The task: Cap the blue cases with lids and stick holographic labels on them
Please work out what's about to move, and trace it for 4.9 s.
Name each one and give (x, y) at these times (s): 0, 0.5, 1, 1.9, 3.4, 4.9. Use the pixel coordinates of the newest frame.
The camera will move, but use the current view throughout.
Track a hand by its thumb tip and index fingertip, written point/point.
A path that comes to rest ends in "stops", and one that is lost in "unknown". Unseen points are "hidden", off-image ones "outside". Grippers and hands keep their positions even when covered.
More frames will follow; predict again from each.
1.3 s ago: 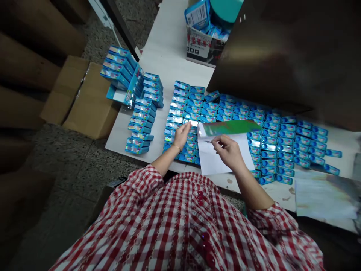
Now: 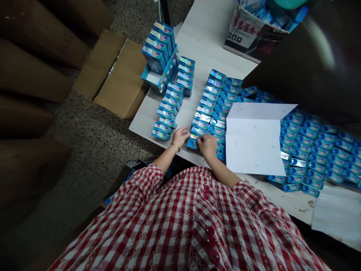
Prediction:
folded holographic label sheet with white backing: (255, 139) (255, 139) (260, 147) (269, 148) (252, 134) (258, 138)
right hand: (199, 138)/(200, 139) (213, 137)/(207, 131) (262, 129)/(257, 127) (249, 131)/(245, 125) (198, 146)/(196, 148) (260, 137)/(255, 135)

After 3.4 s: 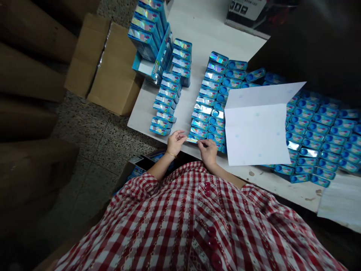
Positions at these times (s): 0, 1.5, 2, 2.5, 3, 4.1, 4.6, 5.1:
folded holographic label sheet with white backing: (258, 126) (265, 129) (273, 135) (270, 136) (261, 132) (253, 125) (253, 125) (255, 128)
row of blue cases: (207, 96) (207, 96) (207, 96) (207, 96) (207, 96) (199, 101) (192, 88) (192, 88)
holographic label strip: hidden hidden hidden hidden (280, 120) (274, 127) (274, 128) (279, 69)
left hand: (187, 137)/(185, 132) (245, 111)/(240, 112) (252, 118)/(246, 119) (250, 119)/(246, 120) (228, 118)/(225, 109) (216, 91)/(220, 81) (223, 71)/(226, 60) (251, 101)/(255, 95)
right hand: (199, 140)/(197, 143) (267, 128)/(261, 126) (259, 115)/(252, 107) (258, 117)/(253, 108) (296, 126)/(292, 125) (290, 128)/(287, 127) (291, 130)/(287, 129) (291, 65)/(289, 69)

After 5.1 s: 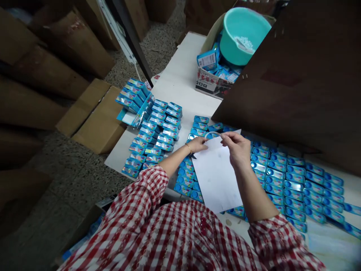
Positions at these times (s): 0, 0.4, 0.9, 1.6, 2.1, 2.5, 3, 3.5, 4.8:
folded holographic label sheet with white backing: (219, 172) (230, 176) (230, 176) (230, 176) (235, 182) (242, 189) (244, 187) (246, 188) (245, 167)
holographic label strip: (215, 135) (204, 120) (199, 117) (199, 119) (201, 126) (201, 126) (201, 126) (201, 126) hidden
holographic label strip: hidden hidden hidden hidden hidden hidden hidden (236, 160) (196, 125)
left hand: (211, 149)/(214, 143) (197, 122)/(197, 118) (195, 116)/(192, 113) (194, 119)/(193, 115) (215, 137)/(215, 137) (235, 168)/(229, 167) (237, 169)/(234, 161) (231, 165)/(231, 155) (191, 123)/(191, 123)
right hand: (220, 134)/(222, 135) (209, 118)/(211, 120) (204, 117)/(204, 119) (205, 120)/(203, 120) (232, 145)/(230, 146) (244, 181)/(238, 178) (232, 165)/(227, 157) (239, 172)/(233, 168) (203, 126)/(202, 126)

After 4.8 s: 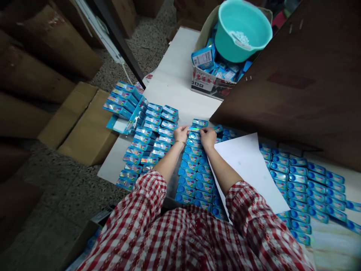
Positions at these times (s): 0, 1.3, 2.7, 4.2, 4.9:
folded holographic label sheet with white backing: (248, 173) (252, 189) (244, 179) (236, 169) (236, 169)
holographic label strip: (194, 129) (201, 139) hidden hidden hidden
holographic label strip: hidden hidden (223, 156) (192, 135) (194, 137)
left hand: (188, 127)/(189, 127) (233, 167)/(231, 164) (223, 160)/(223, 154) (188, 134)/(186, 127) (187, 139)/(192, 135)
right hand: (202, 129)/(200, 130) (252, 175)/(244, 173) (225, 159)/(220, 155) (200, 137)/(197, 136) (200, 142)/(195, 135)

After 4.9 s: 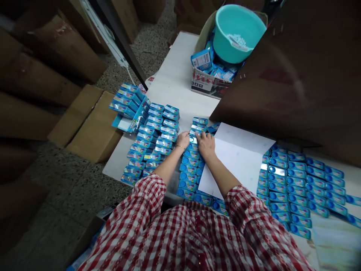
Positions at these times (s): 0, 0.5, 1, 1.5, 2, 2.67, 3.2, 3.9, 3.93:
folded holographic label sheet with white backing: (236, 162) (235, 165) (245, 182) (244, 182) (246, 184) (251, 178) stops
holographic label strip: hidden hidden hidden hidden hidden (238, 163) (192, 143) (192, 140) (192, 140)
left hand: (188, 136)/(193, 133) (188, 134)/(191, 131) (231, 162)/(229, 158) (236, 160)/(233, 156) (236, 162)/(234, 157) (217, 150)/(220, 149) (187, 141)/(184, 138) (187, 137)/(185, 133) (187, 137)/(185, 133)
right hand: (200, 139)/(195, 132) (229, 131)/(232, 120) (249, 175)/(243, 169) (250, 162)/(243, 154) (249, 161)/(244, 155) (248, 162)/(244, 164) (198, 144)/(197, 146) (198, 139)/(197, 140) (198, 139)/(197, 141)

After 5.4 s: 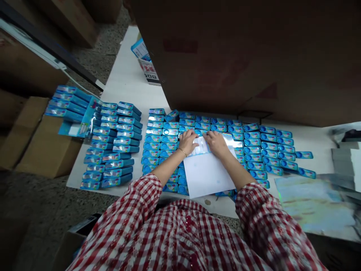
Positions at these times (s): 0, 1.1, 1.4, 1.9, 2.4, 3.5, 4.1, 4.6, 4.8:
holographic label strip: hidden (211, 140) (220, 145) (177, 150) (137, 159) (128, 165) (166, 165) (145, 144) (147, 139)
left hand: (198, 145)/(199, 139) (198, 145)/(199, 140) (196, 138)/(198, 138) (177, 152)/(174, 145) (133, 161)/(134, 154) (125, 169)/(125, 160) (161, 167)/(161, 157) (141, 144)/(137, 138) (142, 138)/(141, 133)
right hand: (207, 139)/(203, 134) (214, 143)/(213, 145) (216, 144)/(217, 145) (174, 150)/(183, 149) (137, 157)/(146, 156) (126, 165)/(137, 165) (172, 164)/(174, 166) (149, 142)/(150, 146) (152, 138)/(152, 140)

